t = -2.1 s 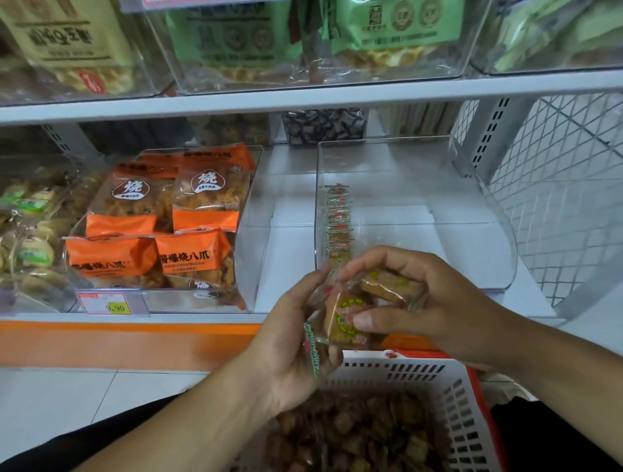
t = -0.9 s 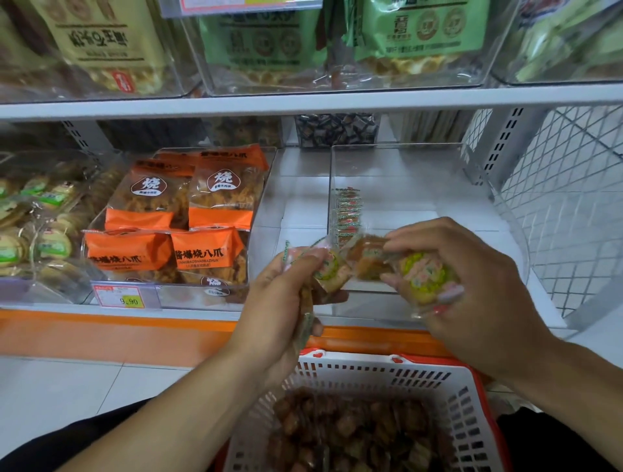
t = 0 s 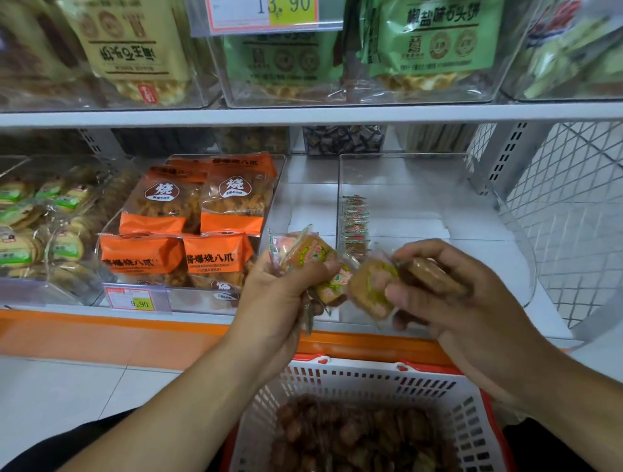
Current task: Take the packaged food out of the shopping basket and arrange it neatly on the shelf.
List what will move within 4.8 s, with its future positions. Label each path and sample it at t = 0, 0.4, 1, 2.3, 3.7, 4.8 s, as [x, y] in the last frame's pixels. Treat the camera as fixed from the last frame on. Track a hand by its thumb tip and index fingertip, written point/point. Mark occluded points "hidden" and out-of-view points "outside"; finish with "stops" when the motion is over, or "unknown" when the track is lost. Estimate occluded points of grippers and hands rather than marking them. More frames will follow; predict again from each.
small bunch of clear-wrapped brown snacks: [394, 282] [375, 301] [395, 280] [388, 304] [378, 268] [360, 273]
handful of clear-wrapped brown snacks: [310, 263] [318, 265] [326, 281] [326, 290] [326, 271] [328, 281]
left hand: [340, 267]/[320, 247] [344, 266]/[337, 255] [362, 266]/[363, 273] [366, 275]/[357, 275] [322, 243]/[327, 261] [324, 251]/[335, 265]
right hand: [387, 305]/[392, 270] [365, 307]/[351, 292] [375, 282]/[369, 271] [377, 309]/[368, 259] [372, 280]/[375, 259] [360, 293]/[359, 286]

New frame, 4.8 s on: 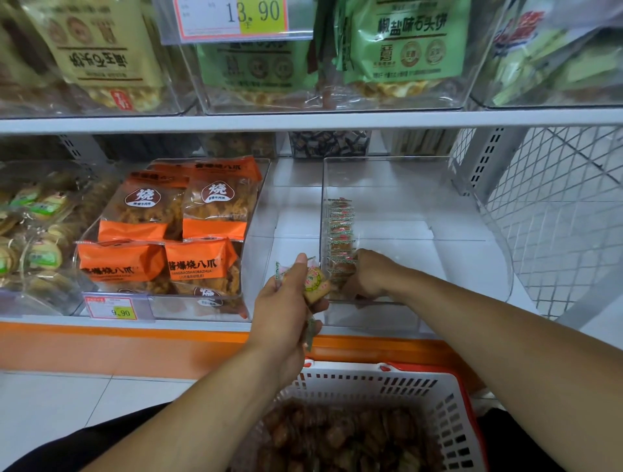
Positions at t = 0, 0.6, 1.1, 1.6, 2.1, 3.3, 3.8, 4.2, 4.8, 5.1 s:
handful of clear-wrapped brown snacks: [311, 285] [306, 278] [327, 262] [355, 281] [357, 271] [366, 306] [347, 286] [339, 300] [333, 294] [355, 323]
left hand: [307, 256]/[318, 269] [300, 248]/[310, 264] [301, 247]/[340, 260] [332, 249]/[344, 264] [333, 254]/[347, 263] [324, 237]/[353, 271] [298, 276]/[307, 252] [308, 277]/[335, 249] [306, 244]/[349, 238] [350, 250]/[392, 296]
right hand: [346, 295]/[345, 288] [357, 266]/[352, 228] [359, 253]/[353, 239] [371, 293]/[346, 270] [382, 281]/[346, 244] [376, 308]/[350, 268] [378, 295]/[350, 279] [356, 324]/[327, 290] [355, 323]/[342, 285] [367, 337]/[337, 303]

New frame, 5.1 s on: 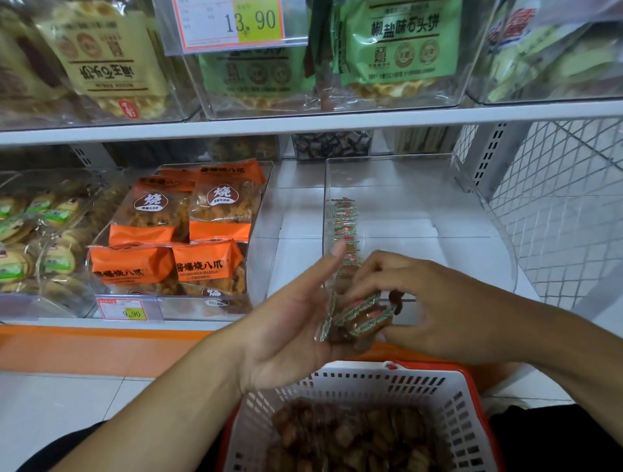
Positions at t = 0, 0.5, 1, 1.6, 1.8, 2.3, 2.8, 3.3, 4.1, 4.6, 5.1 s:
handful of clear-wrapped brown snacks: [356, 317] [363, 339] [375, 273] [355, 300] [357, 301] [355, 296] stops
left hand: [351, 247]/[394, 292] [347, 247]/[396, 312] [332, 268]/[324, 255] [337, 280]/[332, 258] [339, 281]/[329, 256] [346, 288]/[334, 260] [351, 294]/[341, 269] [342, 327]/[319, 296] outside/[325, 461] outside/[327, 439] [328, 449]/[328, 453]
right hand: [370, 333]/[340, 299] [375, 359]/[344, 315] [377, 292]/[369, 261] [372, 297]/[357, 288] [371, 301]/[362, 288] [353, 287]/[356, 290] [371, 277]/[352, 274] [374, 234]/[350, 231] [368, 469]/[368, 411] outside/[344, 431] [349, 437]/[364, 436]

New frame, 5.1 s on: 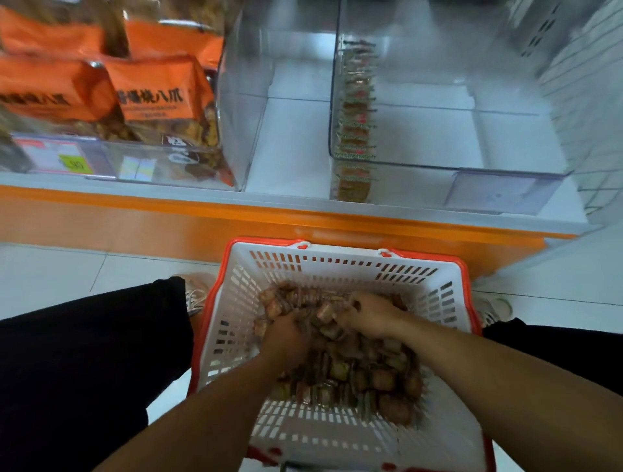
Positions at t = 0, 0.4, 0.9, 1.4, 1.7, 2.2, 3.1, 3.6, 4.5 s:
small stack of yellow-label wrapped snacks: [346, 313] [358, 271] [418, 88] [412, 57] [422, 50] [400, 86] [403, 85] [394, 86] [397, 84]
handful of yellow-label wrapped snacks: [300, 326] [305, 282] [351, 165] [350, 132] [346, 97] [315, 96] [303, 87] [339, 125] [300, 87]
left hand: [311, 324]/[311, 327] [308, 271]/[329, 276] [368, 163]/[395, 137] [362, 63]/[399, 84] [383, 83]/[386, 59] [386, 123]/[358, 61] [367, 112]/[347, 58] [370, 56]/[400, 89] [355, 94]/[326, 48]
right hand: [333, 315]/[347, 315] [350, 293]/[350, 271] [425, 92]/[396, 33] [415, 68]/[402, 35] [427, 55]/[418, 30] [419, 51]/[359, 87] [414, 78]/[372, 67] [383, 151]/[388, 35] [408, 90]/[388, 72]

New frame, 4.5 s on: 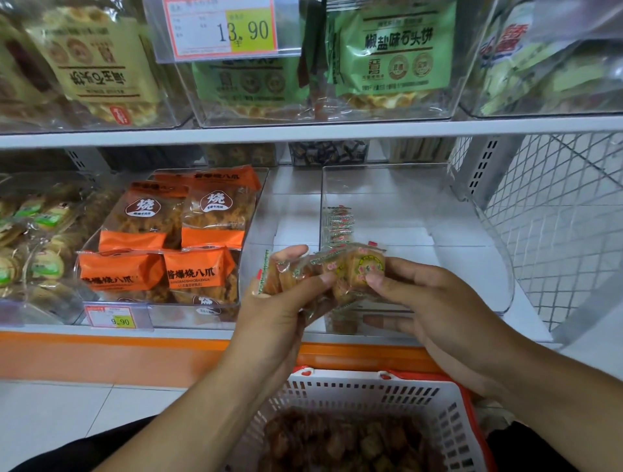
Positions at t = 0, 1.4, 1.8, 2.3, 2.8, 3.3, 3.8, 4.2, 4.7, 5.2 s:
small stack of yellow-label wrapped snacks: [360, 271] [357, 299] [364, 275] [366, 263] [375, 231] [364, 221] stops
handful of yellow-label wrapped snacks: [297, 279] [303, 286] [300, 268] [296, 261] [351, 263] [354, 279] [331, 256] [344, 262] [350, 264] [355, 272]
left hand: [332, 287]/[312, 251] [337, 263]/[328, 262] [323, 251]/[309, 235] [336, 258]/[320, 239] [399, 266]/[381, 256] [398, 269]/[380, 268] [330, 215]/[366, 234] [344, 265]/[373, 251] [328, 252]/[353, 251] [345, 256]/[370, 255]
right hand: [367, 276]/[354, 261] [362, 316]/[348, 269] [371, 279]/[341, 279] [372, 264]/[339, 263] [369, 241]/[381, 216] [368, 221]/[378, 208] [345, 217]/[344, 208] [357, 291]/[358, 234] [394, 258]/[382, 228] [379, 279]/[374, 244]

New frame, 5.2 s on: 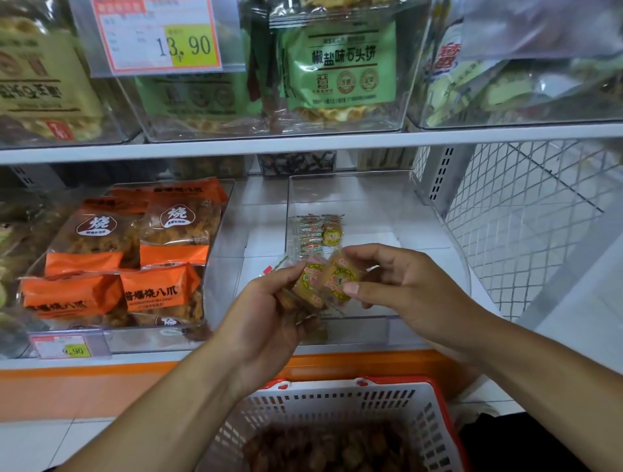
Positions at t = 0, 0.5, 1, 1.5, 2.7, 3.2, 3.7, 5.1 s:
handful of yellow-label wrapped snacks: [319, 282] [326, 296] [333, 298] [334, 299] [350, 254] [338, 244] [337, 251] [337, 251]
left hand: [309, 267]/[333, 265] [345, 279]/[349, 284] [324, 271]/[331, 289] [308, 278]/[294, 250] [359, 334]/[350, 268] [355, 356]/[352, 285] [340, 372]/[357, 311] outside
right hand: [344, 288]/[338, 253] [349, 302]/[325, 275] [362, 312]/[335, 297] [361, 328]/[339, 294] [350, 265]/[348, 246] [320, 252]/[328, 225] [340, 241]/[339, 210] outside

